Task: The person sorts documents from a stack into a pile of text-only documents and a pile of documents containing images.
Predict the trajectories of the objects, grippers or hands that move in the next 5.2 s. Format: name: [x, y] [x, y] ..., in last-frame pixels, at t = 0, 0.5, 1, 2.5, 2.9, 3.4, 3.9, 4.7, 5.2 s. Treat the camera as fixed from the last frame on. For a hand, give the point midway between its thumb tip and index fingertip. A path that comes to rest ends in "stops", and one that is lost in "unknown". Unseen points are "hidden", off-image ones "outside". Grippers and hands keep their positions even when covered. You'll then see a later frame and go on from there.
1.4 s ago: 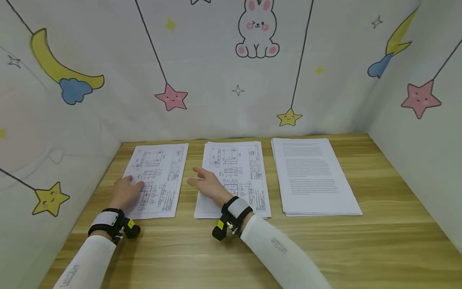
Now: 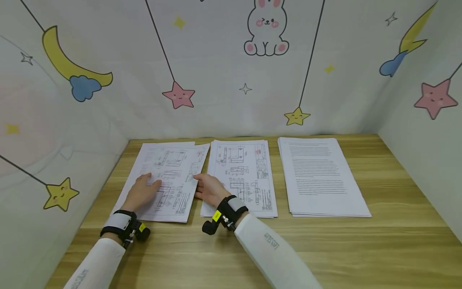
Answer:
technical drawing sheet: [172, 182] [182, 178] [204, 161] [239, 178] [236, 177] stops
text-only sheet: [142, 165] [142, 165] [142, 165] [142, 165] [142, 165] [142, 165] [142, 165] [159, 177] [161, 175]
left hand: [153, 176] [162, 177] [172, 162] [205, 175] [186, 166] [157, 169] [134, 178] [133, 180] [138, 182]
right hand: [190, 174] [194, 174] [220, 161] [258, 167] [239, 159] [212, 158] [188, 164] [188, 168] [187, 172]

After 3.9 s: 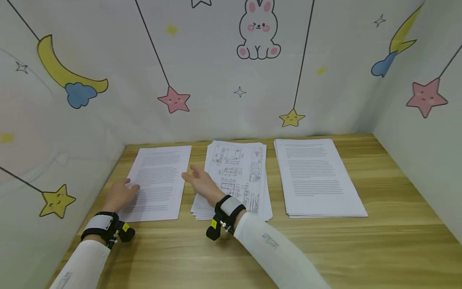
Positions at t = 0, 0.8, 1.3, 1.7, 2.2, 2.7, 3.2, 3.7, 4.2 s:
text-only sheet: [156, 181] [155, 182] [156, 184] [169, 182] [170, 181] [184, 172] [213, 150] [276, 141] [309, 164]
left hand: [130, 183] [130, 185] [135, 187] [148, 187] [157, 184] [158, 180] [184, 160] [241, 157] [274, 173]
right hand: [184, 168] [185, 172] [183, 176] [181, 177] [189, 173] [204, 164] [237, 149] [298, 144] [331, 161]

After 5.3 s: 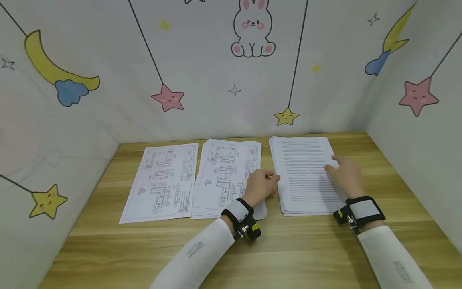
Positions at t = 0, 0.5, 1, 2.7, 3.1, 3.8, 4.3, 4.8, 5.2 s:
technical drawing sheet: [162, 181] [162, 181] [162, 181] [161, 184] [157, 186] [162, 182] [167, 178] [183, 172] [206, 156]
left hand: [271, 174] [205, 160] [150, 168] [131, 181] [131, 185] [136, 178] [153, 172] [170, 168] [189, 157]
right hand: [323, 162] [262, 150] [213, 151] [191, 167] [190, 169] [186, 171] [178, 169] [181, 162] [209, 145]

